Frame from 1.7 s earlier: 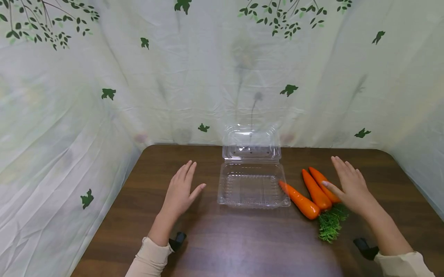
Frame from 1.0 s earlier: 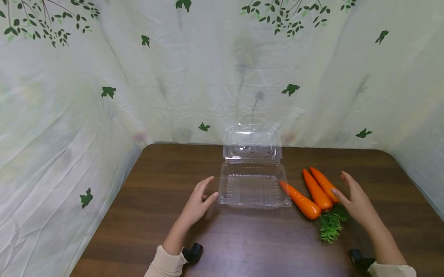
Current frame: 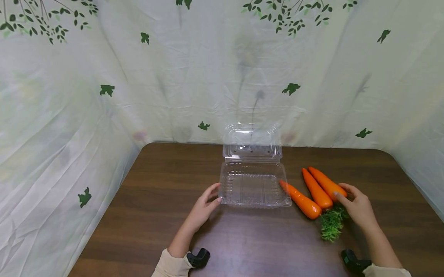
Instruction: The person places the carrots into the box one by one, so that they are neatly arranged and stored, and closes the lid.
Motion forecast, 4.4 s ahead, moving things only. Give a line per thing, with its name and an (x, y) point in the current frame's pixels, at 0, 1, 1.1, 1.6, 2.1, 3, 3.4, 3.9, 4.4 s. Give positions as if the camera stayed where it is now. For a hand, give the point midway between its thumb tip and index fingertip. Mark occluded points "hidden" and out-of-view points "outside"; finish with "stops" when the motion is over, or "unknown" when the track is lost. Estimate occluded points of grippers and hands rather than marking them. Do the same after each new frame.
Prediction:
orange carrot with green leaves: (328, 184) (328, 174) (328, 173) (310, 168) (285, 167) (255, 171) (250, 174) stops
right hand: (330, 187) (333, 181) (332, 180) (317, 172) (293, 167) (261, 168) (256, 169) stops

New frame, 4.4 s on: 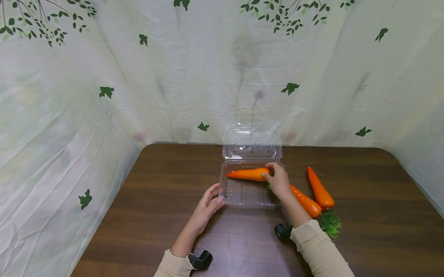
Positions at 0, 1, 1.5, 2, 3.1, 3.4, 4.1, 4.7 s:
right hand: (257, 169) (257, 167) (263, 162) (282, 164) (325, 188) (323, 191) (318, 196) (325, 192)

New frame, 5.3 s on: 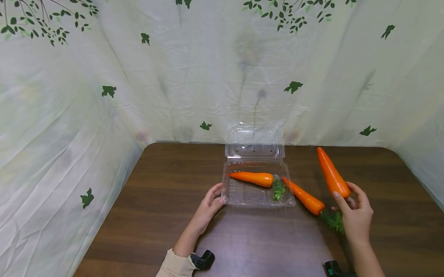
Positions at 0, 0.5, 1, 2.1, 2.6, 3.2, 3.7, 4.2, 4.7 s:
orange carrot with green leaves: (333, 175) (328, 172) (312, 171) (274, 164) (256, 169) (252, 179) (252, 180) (253, 182) (253, 185)
right hand: (333, 189) (332, 188) (320, 182) (285, 168) (266, 167) (259, 173) (259, 175) (259, 179) (259, 175)

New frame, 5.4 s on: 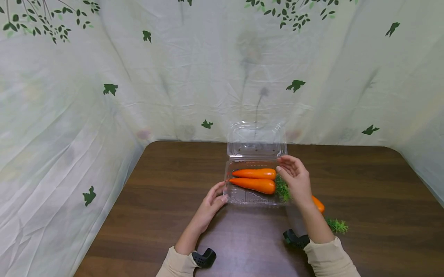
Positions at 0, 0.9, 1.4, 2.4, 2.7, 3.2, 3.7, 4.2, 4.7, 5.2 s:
orange carrot with green leaves: (318, 204) (318, 204) (318, 204) (308, 197) (309, 196) (315, 187) (308, 178) (285, 172) (268, 165) (257, 161)
right hand: (273, 162) (307, 178) (316, 189) (307, 202) (309, 202) (316, 196) (310, 186) (291, 179) (274, 170) (263, 166)

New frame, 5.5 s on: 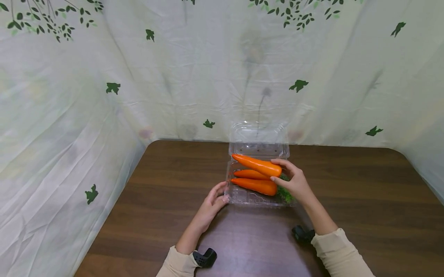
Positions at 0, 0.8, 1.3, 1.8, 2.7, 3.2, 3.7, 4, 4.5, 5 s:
orange carrot with green leaves: (259, 165) (256, 185) (257, 187) (256, 190) (257, 194) stops
left hand: (220, 190) (220, 190) (221, 190) (221, 190) (221, 190) (221, 190) (214, 180) (211, 168) (215, 150) (224, 148)
right hand: (265, 169) (262, 183) (262, 186) (260, 189) (261, 192) (267, 177) (286, 158) (289, 151) (287, 145) (283, 147)

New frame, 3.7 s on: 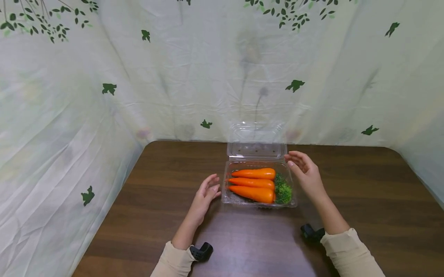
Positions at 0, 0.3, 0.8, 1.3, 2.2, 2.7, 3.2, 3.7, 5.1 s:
clear plastic clamshell box lid: (257, 141) (257, 141) (257, 141) (257, 141) (258, 140) (259, 143) (259, 152) (260, 168) (260, 182)
left hand: (211, 181) (209, 169) (212, 150) (221, 148) (222, 141) (220, 140) (218, 155) (220, 171) (217, 190)
right hand: (283, 158) (286, 150) (284, 145) (280, 147) (282, 142) (285, 143) (287, 158) (288, 171) (292, 192)

